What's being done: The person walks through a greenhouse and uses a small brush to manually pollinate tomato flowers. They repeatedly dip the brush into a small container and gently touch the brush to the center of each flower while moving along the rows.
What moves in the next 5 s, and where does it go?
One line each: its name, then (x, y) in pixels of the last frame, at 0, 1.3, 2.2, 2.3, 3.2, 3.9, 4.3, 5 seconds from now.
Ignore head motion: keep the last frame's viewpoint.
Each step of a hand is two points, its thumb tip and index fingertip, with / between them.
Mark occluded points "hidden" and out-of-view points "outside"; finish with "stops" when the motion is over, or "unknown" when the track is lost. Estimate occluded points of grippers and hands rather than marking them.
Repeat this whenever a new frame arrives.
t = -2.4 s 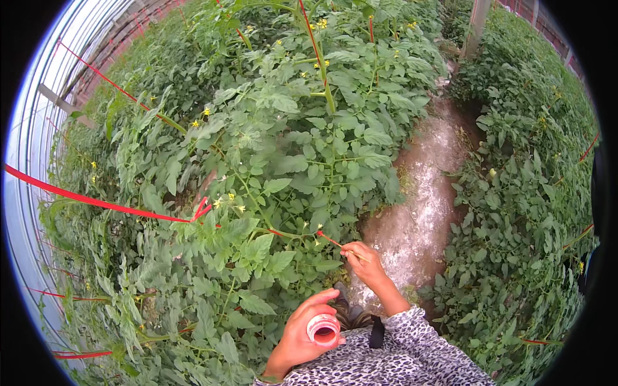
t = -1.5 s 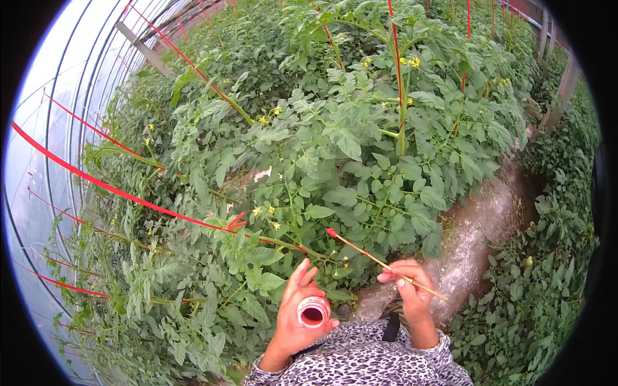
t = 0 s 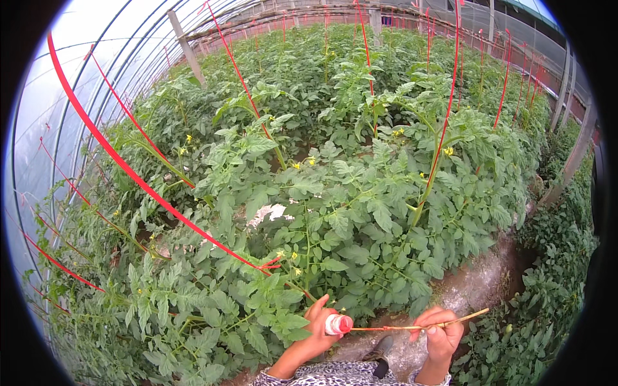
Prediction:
small white jar of red liquid: (338, 325) (420, 303) (358, 316) (350, 322) (352, 312) (456, 244) (487, 193) (463, 207)
thin wooden brush with red tip: (417, 327) (474, 293) (346, 160) (321, 146) (362, 185) (522, 227) (514, 185) (490, 163)
left hand: (343, 334)/(336, 316) (426, 311)/(423, 292) (382, 316)/(360, 301) (375, 321)/(349, 303) (373, 316)/(351, 295) (469, 256)/(460, 232) (497, 199)/(481, 173) (474, 198)/(453, 199)
right hand: (428, 327)/(422, 323) (488, 285)/(483, 285) (357, 168)/(348, 161) (329, 153)/(322, 146) (371, 197)/(363, 184) (546, 215)/(538, 219) (532, 196)/(526, 191) (501, 169)/(493, 166)

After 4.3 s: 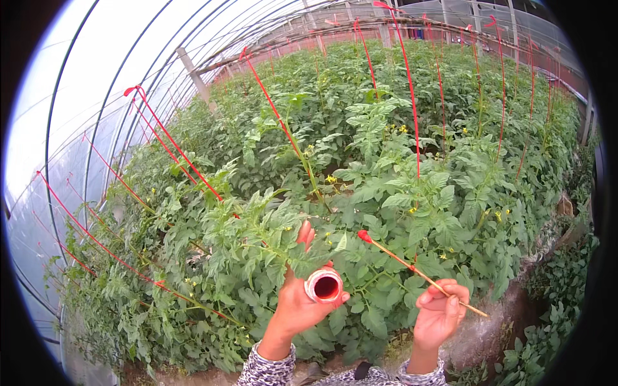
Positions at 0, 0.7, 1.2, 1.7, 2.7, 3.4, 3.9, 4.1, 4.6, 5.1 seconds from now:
small white jar of red liquid: (323, 287) (240, 294) (239, 298) (236, 298) (267, 313) (264, 317) (325, 306) (368, 299) (420, 298) (436, 274)
thin wooden brush with red tip: (422, 275) (364, 244) (356, 237) (371, 241) (354, 243) (378, 245) (442, 280) (485, 276) (512, 236) (490, 242)
left hand: (349, 297)/(328, 258) (273, 290)/(240, 283) (270, 294)/(238, 286) (268, 293)/(237, 288) (293, 305)/(261, 295) (296, 309)/(262, 294) (359, 303)/(329, 282) (393, 297)/(370, 277) (438, 292)/(418, 279) (458, 270)/(434, 264)
right hand: (456, 298)/(447, 288) (383, 254)/(374, 247) (371, 247)/(364, 240) (388, 246)/(380, 241) (355, 245)/(354, 244) (384, 249)/(380, 244) (458, 287)/(453, 281) (511, 271)/(504, 272) (532, 231)/(525, 234) (495, 249)/(494, 241)

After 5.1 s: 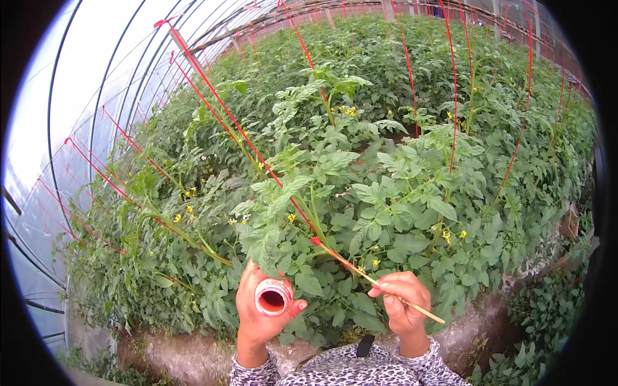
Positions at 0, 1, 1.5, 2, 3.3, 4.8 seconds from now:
small white jar of red liquid: (273, 297) (272, 301) (303, 308) (324, 311) (361, 314) (492, 271)
thin wooden brush with red tip: (378, 284) (425, 290) (414, 291) (491, 289) (440, 271) (548, 330)
left hand: (309, 303)/(281, 286) (309, 307)/(279, 279) (330, 321)/(309, 294) (350, 324)/(333, 296) (381, 329)/(370, 302) (503, 286)/(497, 262)
right hand: (383, 295)/(383, 285) (441, 297)/(436, 293) (422, 295)/(420, 293) (495, 303)/(494, 297) (445, 245)/(442, 240) unknown

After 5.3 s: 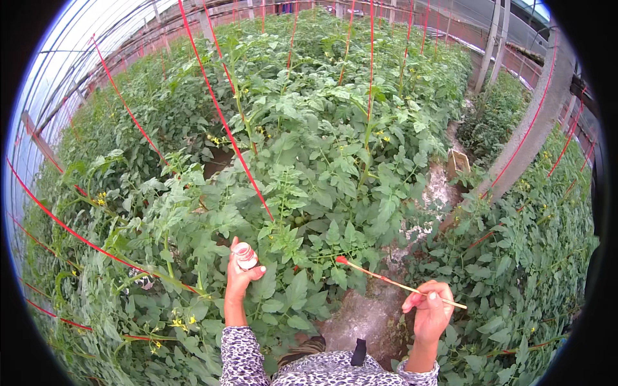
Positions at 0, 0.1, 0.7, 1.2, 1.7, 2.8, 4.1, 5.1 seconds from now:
small white jar of red liquid: (245, 256) (258, 258) (323, 270) (333, 271) (335, 271) (318, 281) (352, 206) (351, 193)
thin wooden brush with red tip: (402, 286) (383, 277) (302, 245) (296, 248) (295, 245) (360, 217) (415, 155) (389, 157)
left hand: (267, 268)/(242, 238) (275, 272)/(259, 246) (328, 281)/(317, 268) (337, 279)/(325, 266) (339, 280)/(326, 267) (329, 286)/(314, 270) (372, 216)/(356, 200) (366, 202)/(354, 189)
right hand: (435, 291)/(424, 292) (419, 284)/(410, 282) (316, 250)/(310, 245) (307, 249)/(300, 246) (307, 246)/(301, 244) (394, 207)/(388, 208) (422, 161)/(419, 159) (394, 168)/(394, 160)

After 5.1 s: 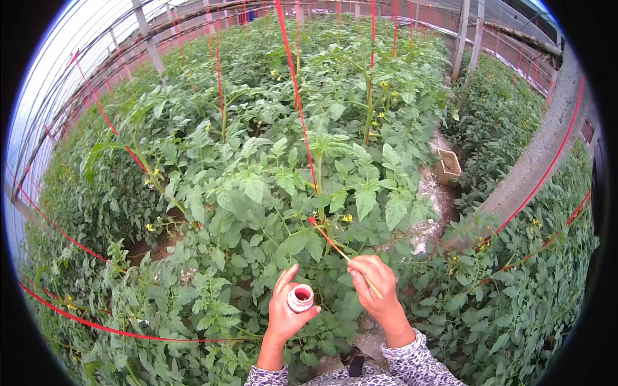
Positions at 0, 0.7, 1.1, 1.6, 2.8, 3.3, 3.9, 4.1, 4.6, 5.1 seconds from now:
small white jar of red liquid: (300, 298) (284, 298) (292, 310) (323, 378) (428, 249) (410, 168) (394, 162) (393, 160) (399, 154) (397, 155)
thin wooden brush with red tip: (346, 258) (360, 268) (410, 313) outside (489, 245) (445, 145) (429, 105) (420, 100) (437, 106) (432, 109)
left hand: (320, 308)/(304, 291) (309, 308)/(286, 279) (315, 321)/(296, 302) (331, 385)/(329, 370) (447, 260)/(433, 237) (429, 174)/(410, 158) (411, 166)/(392, 153) (410, 164)/(391, 150) (413, 156)/(396, 145) (413, 159)/(395, 146)
right hand: (353, 271)/(352, 264) (365, 281)/(368, 274) (442, 312)/(430, 309) outside (522, 237)/(511, 241) (481, 136)/(471, 141) (437, 111)/(434, 107) (424, 106)/(424, 102) (450, 110)/(445, 109) (446, 113)/(442, 113)

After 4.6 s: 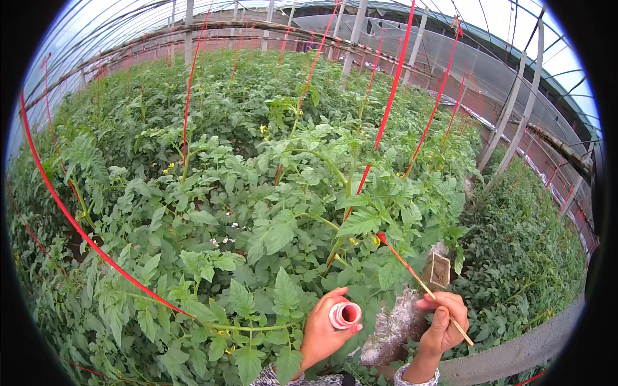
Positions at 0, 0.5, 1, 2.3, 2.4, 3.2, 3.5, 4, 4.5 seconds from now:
small white jar of red liquid: (345, 316) (344, 314) (346, 314) (373, 291) (369, 293) (365, 305) (398, 291) (431, 281) (447, 261)
thin wooden brush with red tip: (427, 289) (415, 293) (418, 299) (427, 244) (420, 244) (423, 248) (474, 260) (498, 274) (485, 254)
left hand: (362, 325)/(348, 304) (362, 325)/(347, 301) (363, 325)/(349, 301) (390, 305)/(379, 284) (385, 307)/(373, 286) (383, 315)/(371, 296) (409, 305)/(404, 285) (436, 293)/(435, 280) (443, 267)/(447, 255)
right hand: (440, 307)/(436, 297) (430, 312)/(427, 302) (432, 319)/(430, 307) (433, 249)/(429, 246) (424, 251)/(422, 247) (436, 255)/(430, 253) (496, 262)/(488, 259) (516, 274)/(507, 276) (489, 251)/(485, 254)

